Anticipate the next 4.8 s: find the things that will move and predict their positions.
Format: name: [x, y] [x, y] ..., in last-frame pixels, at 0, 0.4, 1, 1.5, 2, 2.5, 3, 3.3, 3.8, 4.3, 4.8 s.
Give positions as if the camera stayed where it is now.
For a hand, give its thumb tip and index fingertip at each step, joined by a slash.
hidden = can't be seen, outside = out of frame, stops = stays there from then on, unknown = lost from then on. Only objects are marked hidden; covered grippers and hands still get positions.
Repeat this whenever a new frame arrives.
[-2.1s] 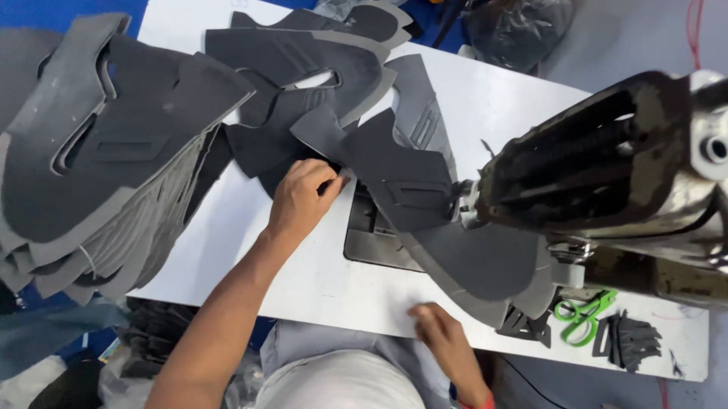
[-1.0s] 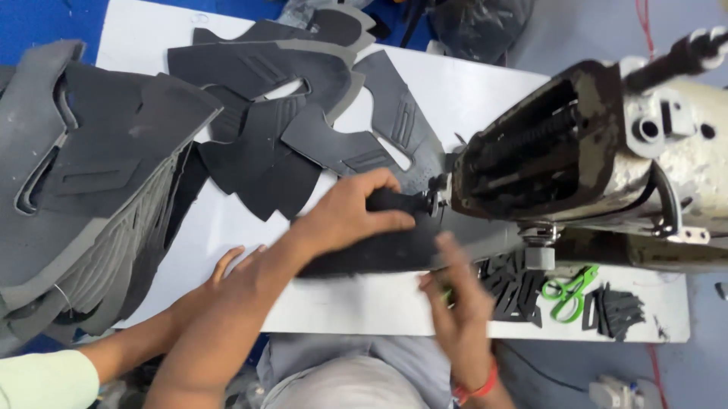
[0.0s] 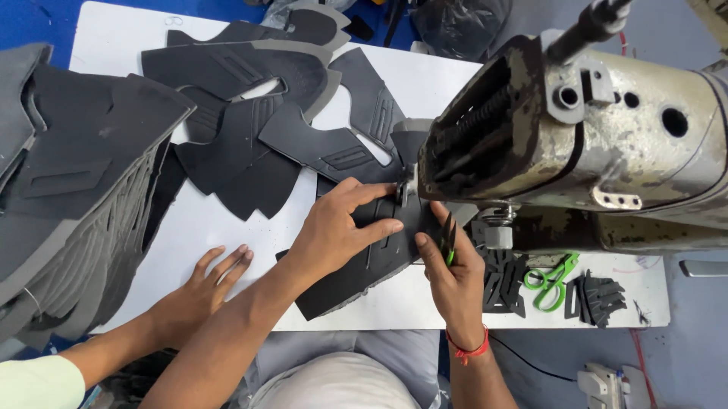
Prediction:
dark grey shoe upper: [387, 248] [385, 243] [372, 200] [368, 221] [384, 249] [373, 243] [356, 216] [346, 198] [414, 195] [393, 199] [385, 196]
green-handled thread snips: [448, 244] [447, 239] [467, 222] [451, 267] [462, 232] [461, 225] [460, 209] [471, 222] [492, 246] [433, 281] [469, 235]
left hand: [399, 227]/[392, 186] [400, 226]/[393, 173] [387, 175]/[382, 155] [410, 329]/[423, 307] [390, 232]/[379, 181] [388, 206]/[382, 158] [391, 167]/[405, 125] [411, 156]/[434, 133] [399, 221]/[388, 203] [388, 226]/[374, 180] [389, 221]/[384, 167]
right hand: [419, 236]/[435, 204] [419, 232]/[430, 203] [439, 207]/[441, 215] [426, 257]/[443, 217] [434, 228]/[443, 199] [432, 216]/[433, 211] [450, 209]/[439, 191] [487, 199]/[486, 187] [457, 236]/[468, 222] [409, 265]/[413, 252] [439, 224]/[447, 208]

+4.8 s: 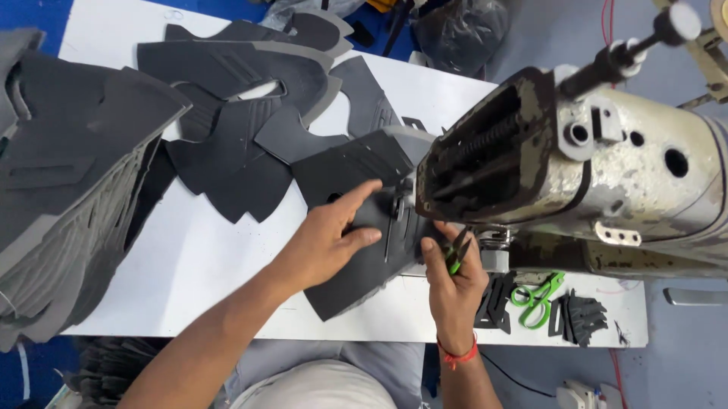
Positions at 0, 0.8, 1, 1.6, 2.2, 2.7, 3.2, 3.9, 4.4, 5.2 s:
dark grey shoe upper: [375, 210] [389, 158] [410, 141] [366, 198] stops
dark grey shoe upper: [48, 176] [48, 176] [48, 176] [48, 176] [45, 179] [20, 189] [20, 189] [61, 200] [49, 180] [407, 361]
green-handled thread snips: [457, 254] [456, 253] [433, 280] hidden hidden hidden [436, 333] [438, 328] [436, 333] outside
small black slotted patch: hidden hidden hidden hidden hidden hidden [409, 327] [409, 321] [403, 324] [562, 405]
left hand: [378, 237]/[376, 182] [388, 187]/[397, 135] [391, 174]/[397, 132] outside outside [5, 223]/outside [411, 337]/[406, 328] outside [27, 211]/outside [387, 378]/[395, 337]
right hand: [428, 242]/[437, 226] [440, 242]/[430, 237] [419, 270]/[415, 264] [474, 244]/[477, 233] [447, 178]/[448, 172] [443, 223]/[450, 216] [413, 345]/[410, 339] [409, 333]/[411, 332] [406, 337]/[405, 323] outside/[572, 404]

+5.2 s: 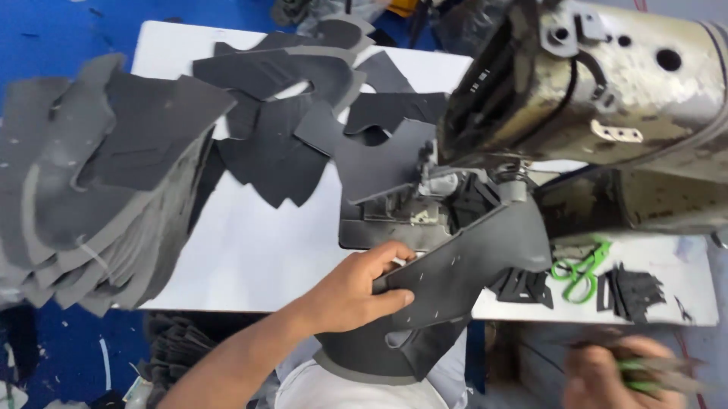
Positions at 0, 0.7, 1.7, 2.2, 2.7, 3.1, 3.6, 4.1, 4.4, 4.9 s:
dark grey shoe upper: [427, 295] [414, 308] [414, 306] [404, 291] [385, 241] [383, 227] [387, 225] [386, 204] [391, 185] [406, 179]
green-handled thread snips: [648, 373] [474, 315] [461, 311] [450, 293] [441, 244] [444, 227] [447, 218] [447, 201] [444, 194] [553, 308]
small black slotted patch: [591, 343] [430, 283] [417, 285] [405, 278] [392, 226] [392, 208] [397, 193] [398, 170] [400, 149] [379, 147]
left hand: [406, 302]/[412, 269] [420, 290]/[425, 273] [412, 289]/[413, 272] [411, 255]/[403, 242] [402, 195]/[395, 203] [403, 177]/[406, 179] [412, 190]/[393, 154] [411, 182]/[394, 132] [399, 172]/[402, 128] [395, 168]/[369, 153]
right hand: [591, 348]/[602, 342] [438, 311]/[448, 291] [433, 309]/[428, 291] [420, 295]/[417, 272] [406, 249]/[408, 225] [408, 230]/[409, 210] [413, 215]/[430, 211] [417, 195]/[436, 192] [418, 182]/[433, 185] [516, 282]/[534, 283]

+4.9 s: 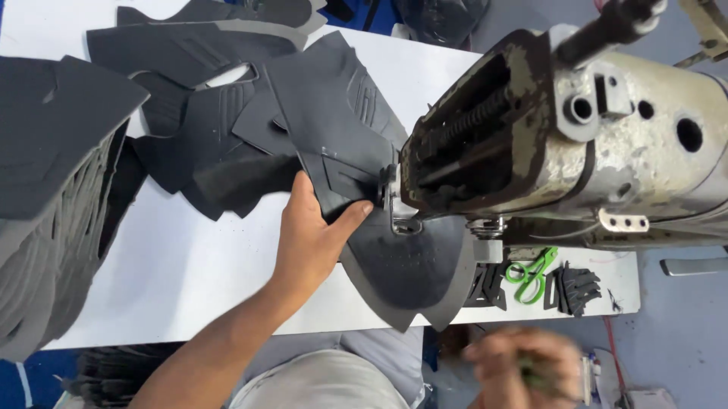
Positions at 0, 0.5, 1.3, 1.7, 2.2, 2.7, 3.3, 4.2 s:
dark grey shoe upper: [250, 176] [250, 176] [296, 174] [185, 152] [153, 165] [126, 87] [313, 155] [313, 155]
dark grey shoe upper: [381, 216] [373, 206] [384, 216] [384, 216] [384, 216] [384, 216] [370, 244] [372, 246]
green-handled thread snips: [535, 373] [396, 354] [391, 332] [369, 300] [291, 217] [354, 240] [436, 269] [437, 242]
small black slotted patch: [350, 181] [351, 167] [356, 196] [356, 196] [356, 196] [356, 196] [361, 219] [369, 221]
left hand: [368, 205]/[338, 181] [353, 198]/[324, 184] [339, 158]/[342, 193] [266, 192]/[273, 158] [252, 212]/[258, 201] [196, 149]/[200, 105] [373, 244]/[360, 191] [383, 236]/[367, 176]
right hand: [497, 337]/[515, 340] [367, 348]/[373, 342] [372, 334]/[367, 332] [375, 302]/[356, 305] [291, 228]/[281, 228] [292, 235]/[276, 246] [411, 258]/[436, 219] [406, 236]/[418, 206]

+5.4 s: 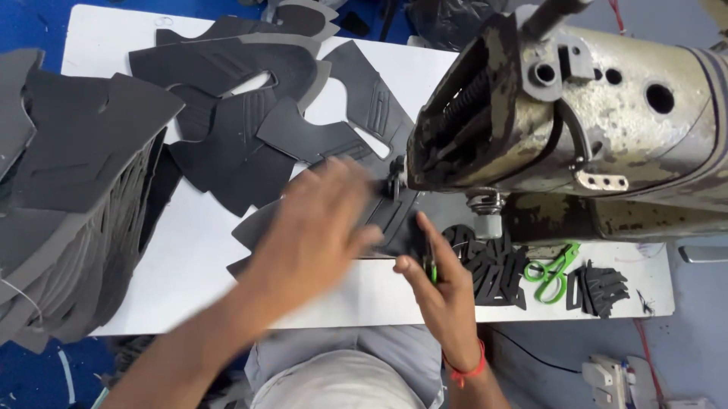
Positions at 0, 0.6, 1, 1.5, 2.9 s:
dark grey shoe upper: [370, 227] [374, 222] [368, 220] [353, 199] [381, 200]
green-handled thread snips: [431, 261] [450, 234] [453, 216] [453, 200] [437, 245]
small black slotted patch: [389, 218] [396, 216] [393, 192] [386, 147] [398, 211]
left hand: [378, 252]/[381, 209] [372, 230]/[366, 180] [373, 206]/[365, 158] [373, 166]/[384, 120] [378, 223]/[369, 176]
right hand: [401, 261]/[418, 218] [422, 231]/[433, 202] [425, 205]/[426, 199] [438, 189]/[435, 175] [411, 239]/[418, 217]

